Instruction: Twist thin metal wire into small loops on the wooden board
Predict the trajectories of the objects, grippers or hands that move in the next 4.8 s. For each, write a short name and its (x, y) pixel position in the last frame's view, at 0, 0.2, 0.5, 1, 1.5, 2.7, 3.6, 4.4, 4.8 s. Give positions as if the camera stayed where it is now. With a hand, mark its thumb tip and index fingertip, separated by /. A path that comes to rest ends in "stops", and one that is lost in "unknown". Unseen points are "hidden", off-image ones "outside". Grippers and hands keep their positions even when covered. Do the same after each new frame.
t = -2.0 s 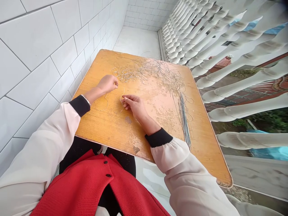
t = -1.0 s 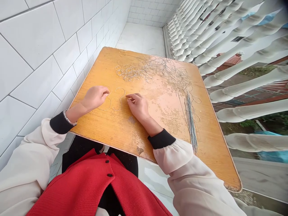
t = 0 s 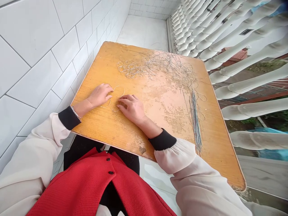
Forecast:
thin bent metal wire: hidden hidden hidden hidden hidden hidden (153, 57) (145, 62) (145, 63)
left hand: (111, 96)/(113, 93) (110, 91)/(113, 91) (104, 86)/(110, 86) (104, 85)/(109, 85) (103, 84)/(109, 83) (107, 86)/(110, 86) (108, 88)/(112, 88) (143, 72)/(145, 62) (144, 66)/(143, 65)
right hand: (117, 105)/(116, 103) (122, 101)/(118, 102) (119, 106)/(117, 106) (128, 100)/(123, 100) (133, 95)/(130, 93) (147, 53)/(143, 56) (166, 40)/(168, 38) (154, 50)/(155, 54) (151, 53)/(153, 58)

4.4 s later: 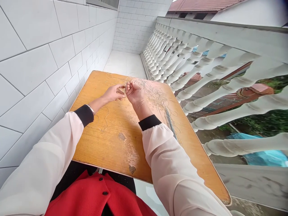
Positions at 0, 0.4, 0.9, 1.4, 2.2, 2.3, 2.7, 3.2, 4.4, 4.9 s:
thin bent metal wire: (125, 89) (125, 90) (122, 86) (121, 86) (119, 89) (118, 89) (119, 88) (120, 94) (126, 91) (114, 95)
left hand: (124, 96)/(125, 88) (125, 92)/(124, 91) (115, 83)/(115, 85) (118, 85)/(118, 87) (116, 85)/(116, 86) (116, 85)/(116, 86) (117, 89)/(116, 91) (119, 96)/(118, 99) (112, 91)/(112, 91) (104, 93)/(105, 96)
right hand: (130, 81)/(131, 83) (128, 83)/(130, 86) (132, 81)/(133, 84) (126, 84)/(129, 86) (122, 92)/(123, 93) (121, 94)/(122, 94) (124, 83)/(120, 89) (128, 81)/(124, 88) (135, 80)/(129, 86) (120, 85)/(117, 94)

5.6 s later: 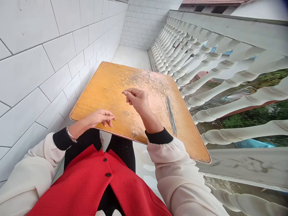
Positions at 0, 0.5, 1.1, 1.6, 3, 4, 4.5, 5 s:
thin bent metal wire: (120, 96) (121, 99) (119, 92) (120, 92) (117, 92) (117, 91) (114, 91) (114, 90)
left hand: (117, 118)/(114, 121) (122, 100)/(120, 100) (117, 92)/(116, 90) (120, 94)/(119, 91) (118, 97)/(116, 96) (117, 96)/(116, 100) stops
right hand: (123, 91)/(123, 95) (121, 99)/(119, 102) (116, 102)/(115, 104) (117, 100)/(115, 105) (128, 98)/(125, 101) (126, 97)/(124, 99) (128, 96)/(128, 100) (125, 100)/(124, 99)

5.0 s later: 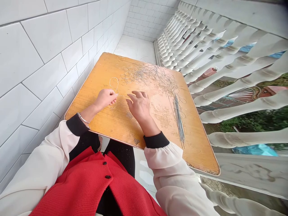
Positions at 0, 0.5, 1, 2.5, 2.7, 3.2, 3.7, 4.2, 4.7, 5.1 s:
thin bent metal wire: (115, 88) (118, 88) (119, 90) (120, 94) (120, 94) (123, 94) (122, 96) (119, 96) (126, 94) (125, 95)
left hand: (117, 96)/(115, 100) (119, 96)/(118, 101) (119, 96)/(118, 100) (120, 93)/(120, 95) (119, 92)/(120, 94) (122, 94)/(121, 95) (121, 99)/(121, 100) (118, 94)/(118, 97) (125, 98)/(124, 100) (124, 95)/(122, 98)
right hand: (127, 98)/(126, 97) (124, 98)/(123, 101) (123, 100)/(121, 103) (126, 92)/(124, 92) (126, 92)/(122, 94) (130, 89)/(126, 92) (130, 90)/(125, 93) (119, 101)/(117, 103) (132, 89)/(126, 94) (127, 93)/(124, 92)

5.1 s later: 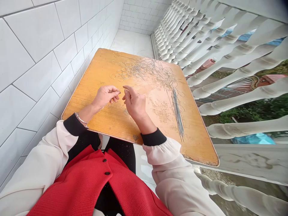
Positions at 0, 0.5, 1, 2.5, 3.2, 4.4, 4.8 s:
right hand: (124, 90)/(121, 89) (126, 92)/(122, 92) (128, 90)/(123, 91) (126, 89)/(126, 89) (124, 89)/(122, 91) (116, 94)/(116, 98) (122, 88)/(123, 93)

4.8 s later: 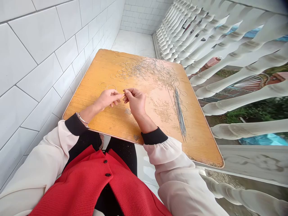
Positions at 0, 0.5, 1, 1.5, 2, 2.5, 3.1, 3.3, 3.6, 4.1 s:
thin bent metal wire: (121, 93) (122, 92) (125, 94) (125, 94) (125, 94) (117, 95) (114, 95) stops
left hand: (123, 95)/(120, 98) (120, 103)/(123, 102) (121, 105)/(125, 101) (122, 104)/(126, 105) (120, 101)/(122, 102) (119, 91)/(118, 93) (118, 83)/(118, 86) stops
right hand: (123, 88)/(123, 93) (123, 88)/(124, 93) (127, 86)/(129, 93) (126, 89)/(129, 93) (131, 90)/(131, 92) (117, 95)/(118, 97) (117, 92)/(119, 98) (117, 93)/(119, 98) (116, 95)/(118, 99) (115, 99)/(116, 98)

